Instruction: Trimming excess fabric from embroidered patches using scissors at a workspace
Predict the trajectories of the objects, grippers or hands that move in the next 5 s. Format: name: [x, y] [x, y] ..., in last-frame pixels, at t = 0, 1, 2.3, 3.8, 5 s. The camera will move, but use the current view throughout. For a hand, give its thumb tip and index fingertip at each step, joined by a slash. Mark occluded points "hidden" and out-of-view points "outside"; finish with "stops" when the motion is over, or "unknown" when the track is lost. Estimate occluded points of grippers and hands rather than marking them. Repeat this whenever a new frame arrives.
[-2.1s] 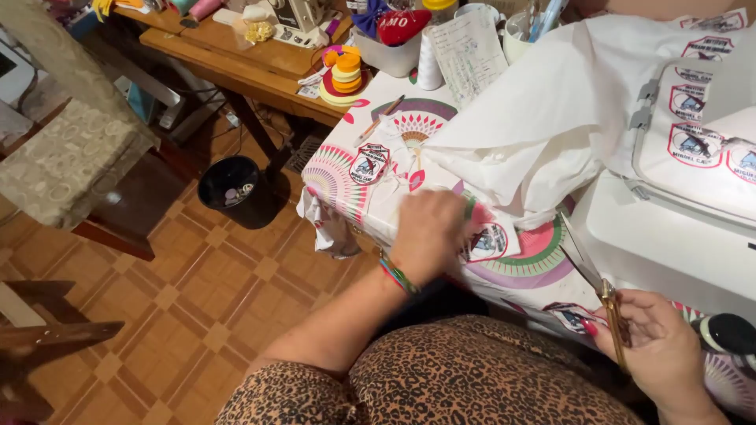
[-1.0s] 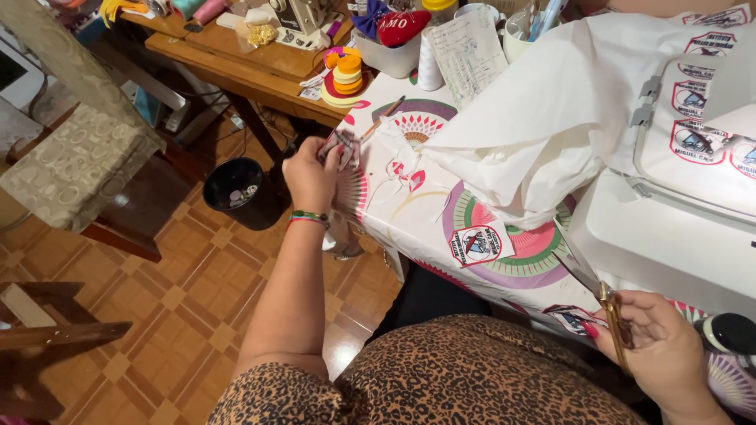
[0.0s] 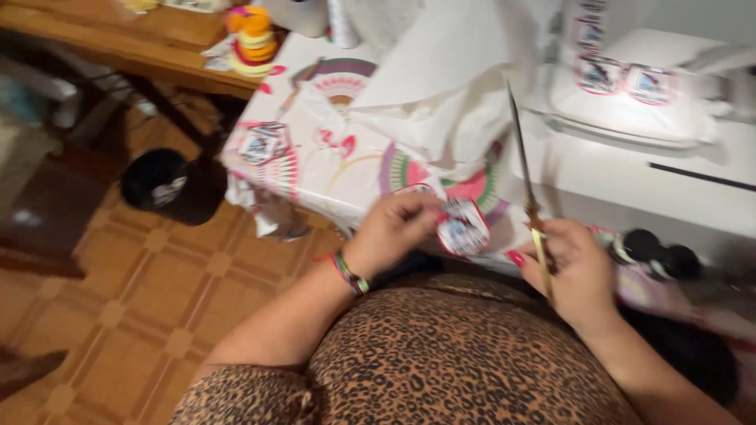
gold-handled scissors: [533, 215] [537, 225] [486, 239] [486, 243] [489, 249]
red-bordered embroidered patch: [462, 226] [260, 145] stops
red-bordered embroidered patch: [418, 192] [418, 192] [440, 213] [442, 220] [440, 233]
left hand: [440, 217]/[447, 207] [369, 167]/[357, 163] [442, 199]/[449, 204] [453, 210]/[456, 212] [458, 222]/[453, 241]
right hand: [512, 259]/[539, 225] [530, 275]/[544, 239] [486, 289]/[489, 272] [486, 290]/[486, 270] [493, 302]/[495, 277]

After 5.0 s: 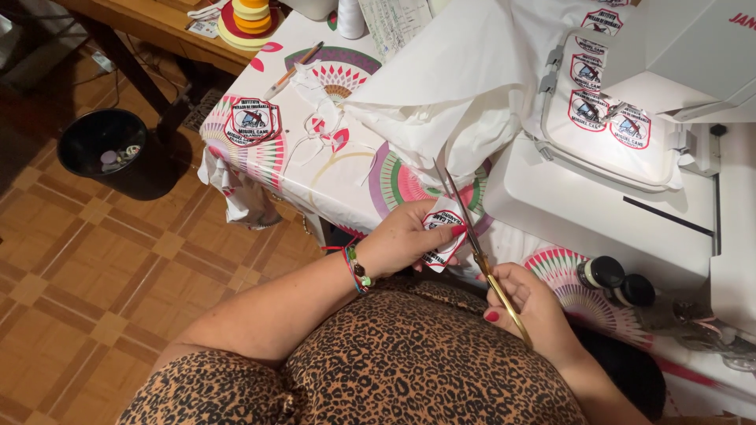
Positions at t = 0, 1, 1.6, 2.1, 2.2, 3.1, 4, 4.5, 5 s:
red-bordered embroidered patch: [443, 235] [440, 236] [438, 240] [431, 241] [427, 239] [438, 239] [434, 240] [428, 239] [435, 220]
left hand: [461, 227]/[453, 244] [453, 227]/[457, 229] [458, 233]/[452, 242] [453, 234]/[447, 243] [448, 234]/[439, 240] [456, 226]/[459, 228] [456, 230]/[454, 233] [450, 234]/[438, 227] [454, 222]/[452, 208]

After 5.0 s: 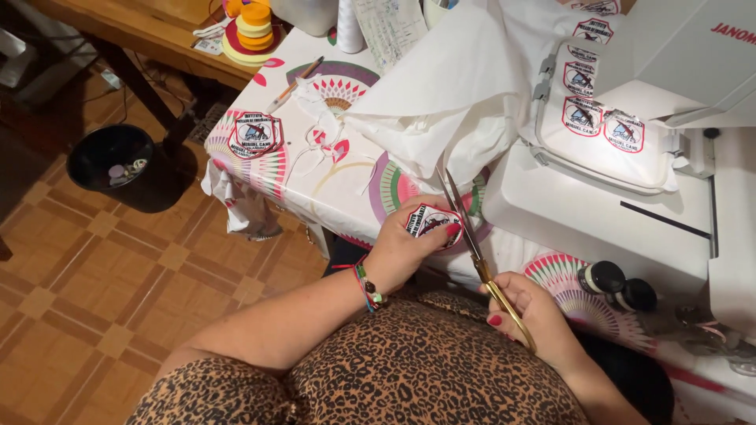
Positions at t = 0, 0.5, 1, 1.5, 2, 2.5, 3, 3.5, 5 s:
gold-handled scissors: [481, 266] [481, 259] [484, 265] [484, 267] [502, 272] [542, 243] [525, 240] [538, 235] [486, 278]
red-bordered embroidered patch: [433, 227] [443, 233] [440, 229] [435, 222] [435, 209] [496, 272] [485, 275] [490, 252] [445, 250]
left hand: [452, 228]/[450, 214] [462, 238]/[461, 236] [461, 238]/[464, 230] [455, 224]/[456, 223] [450, 210]/[435, 221] [464, 290]/[479, 243] [369, 163]/[352, 127] [493, 271]/[489, 243] [462, 245]/[453, 246]
right hand: [484, 313]/[483, 292] [487, 298]/[481, 291] [488, 316]/[485, 293] [488, 322]/[491, 294] [496, 309]/[496, 285] [516, 285]/[541, 254] [506, 289]/[525, 259] [504, 268]/[524, 247] [490, 331]/[492, 298]

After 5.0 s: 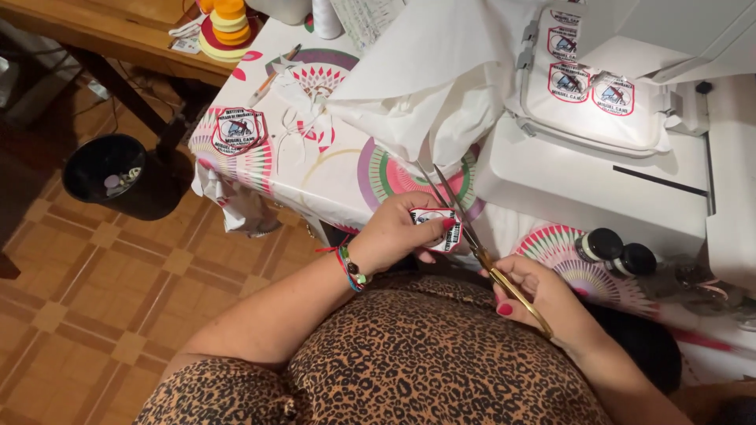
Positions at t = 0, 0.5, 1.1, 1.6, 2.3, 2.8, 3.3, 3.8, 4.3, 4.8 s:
gold-handled scissors: [482, 255] [482, 259] [480, 259] [470, 250] [472, 250] [473, 247] [472, 240] [518, 226] [516, 238] [536, 219]
red-bordered embroidered patch: [437, 230] [433, 234] [430, 232] [432, 232] [436, 231] [442, 232] [437, 224] [489, 265] [489, 277] [498, 256]
left hand: [454, 223]/[446, 225] [451, 227]/[450, 223] [447, 225]/[445, 222] [447, 223]/[446, 225] [448, 219]/[450, 219] [454, 217]/[455, 218] [443, 213]/[447, 212] [468, 253]/[467, 207] [419, 223]/[399, 173] [376, 153]/[380, 127]
right hand: [489, 307]/[490, 275] [489, 310]/[488, 279] [484, 307]/[486, 279] [478, 302]/[471, 276] [478, 295]/[470, 278] [478, 289]/[470, 273] [479, 283]/[478, 271] [498, 276]/[516, 237] [506, 290]/[518, 251] [508, 264]/[530, 231]

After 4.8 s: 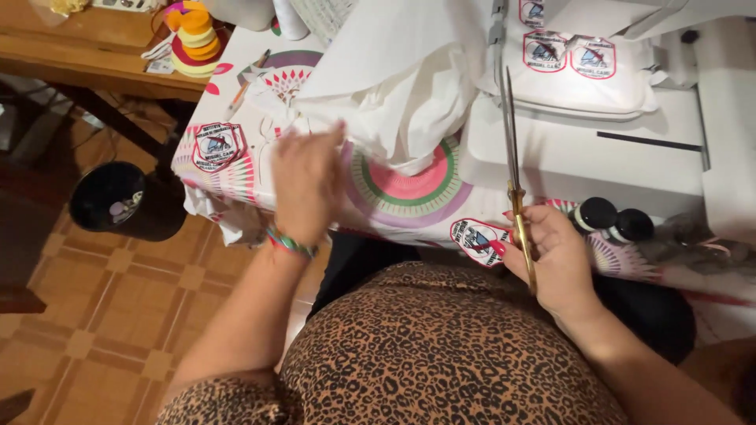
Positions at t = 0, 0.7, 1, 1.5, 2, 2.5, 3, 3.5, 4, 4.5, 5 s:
gold-handled scissors: [516, 198] [505, 195] [495, 187] [489, 172] [498, 248] [496, 236] [497, 231] [508, 228] [528, 243] [529, 252] [521, 250]
red-bordered embroidered patch: [481, 241] [426, 238] [428, 246] [395, 182] [389, 196] [388, 197] [390, 199] [397, 197] stops
left hand: [346, 152]/[346, 125] [434, 234]/[437, 224] [435, 241]/[436, 238] [408, 199]/[407, 197] [400, 222]/[398, 202] [399, 218]/[395, 205] [392, 203]/[389, 200] [414, 210]/[412, 172] [434, 206]/[427, 151] [442, 184]/[444, 181] [256, 97]/[264, 62]
right hand: [492, 248]/[512, 211] [484, 253]/[512, 203] [474, 241]/[497, 201] [482, 224]/[506, 190] [504, 302]/[521, 270] [511, 283]/[527, 268] [522, 275]/[536, 255] [520, 278]/[533, 261] [535, 305]/[552, 278] [539, 312]/[549, 282] [537, 313]/[543, 274]

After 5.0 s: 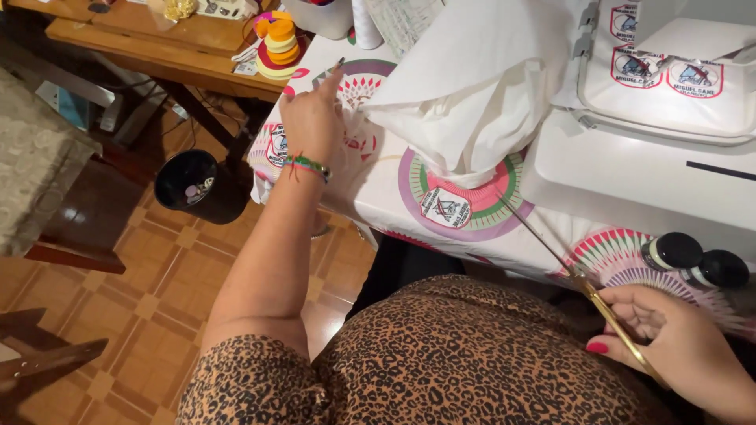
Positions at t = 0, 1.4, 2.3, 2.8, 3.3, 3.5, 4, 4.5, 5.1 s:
gold-handled scissors: [579, 277] [550, 286] [530, 276] [555, 258] [546, 253] [541, 252] [536, 250] [547, 258] [538, 283]
red-bordered embroidered patch: [445, 208] [455, 213] [463, 219] [469, 224] [472, 231] [480, 234] [485, 232] [482, 229] [452, 192]
left hand: [328, 100]/[339, 68] [441, 224]/[460, 191] [455, 214]/[470, 200] [461, 218]/[461, 221] [454, 221]/[472, 219] [463, 226]/[478, 235] [463, 225]/[466, 241] [463, 224]/[478, 216] [435, 198]/[429, 200]
right hand: [591, 348]/[601, 306] [576, 343]/[562, 318] [568, 313]/[530, 304] [541, 323]/[569, 270] [540, 302]/[573, 264] [539, 299]/[568, 263] [534, 289]/[563, 262] [534, 304]/[554, 274] [556, 346]/[548, 312]

